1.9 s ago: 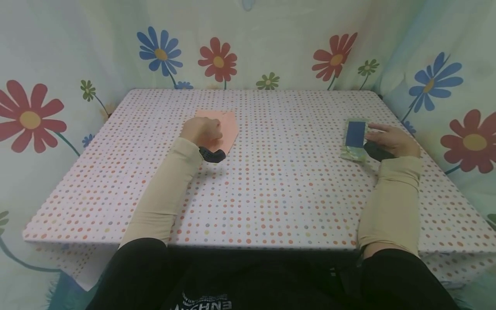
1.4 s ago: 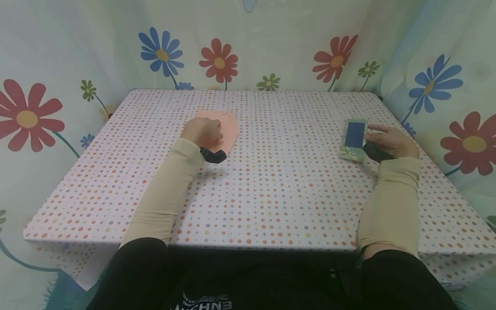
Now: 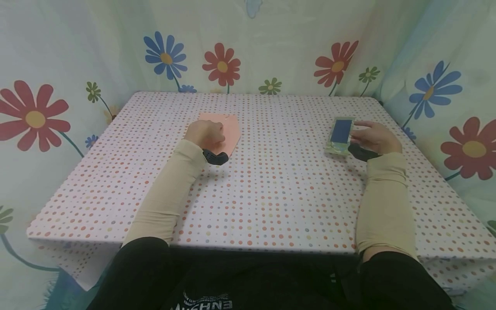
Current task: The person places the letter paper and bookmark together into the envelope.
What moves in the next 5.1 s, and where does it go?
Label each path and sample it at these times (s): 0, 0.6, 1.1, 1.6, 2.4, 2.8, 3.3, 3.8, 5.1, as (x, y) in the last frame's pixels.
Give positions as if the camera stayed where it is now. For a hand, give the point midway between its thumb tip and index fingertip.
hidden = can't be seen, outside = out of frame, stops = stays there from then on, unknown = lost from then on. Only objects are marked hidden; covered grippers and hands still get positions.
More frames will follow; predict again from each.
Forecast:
green letter paper with blue bookmark: (340, 136) (338, 131) (336, 127) (331, 123) (323, 119) (318, 117) (313, 116) (306, 114) (278, 120)
right hand: (363, 127) (361, 123) (360, 119) (358, 114) (351, 108) (345, 108) (341, 106) (331, 106) (304, 110)

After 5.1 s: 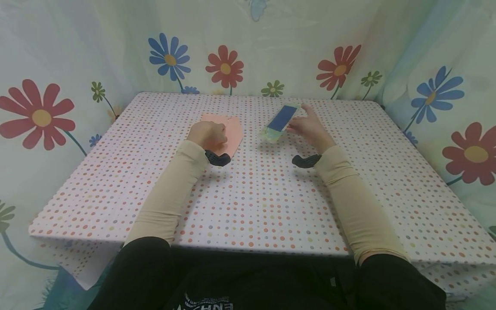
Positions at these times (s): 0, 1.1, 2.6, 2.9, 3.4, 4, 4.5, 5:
green letter paper with blue bookmark: (280, 122) (263, 125) (244, 134) (241, 137) (238, 139) (238, 140) (235, 139) (233, 139)
right hand: (306, 112) (290, 114) (271, 124) (267, 125) (264, 128) (262, 129) (256, 134) (252, 135)

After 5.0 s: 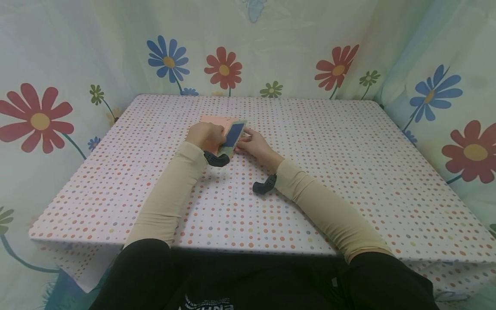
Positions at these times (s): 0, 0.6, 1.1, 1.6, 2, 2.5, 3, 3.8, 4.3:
right hand: (251, 136) (249, 136) (250, 131) (246, 137) (247, 131) (247, 129) (244, 133) (238, 141) (240, 136)

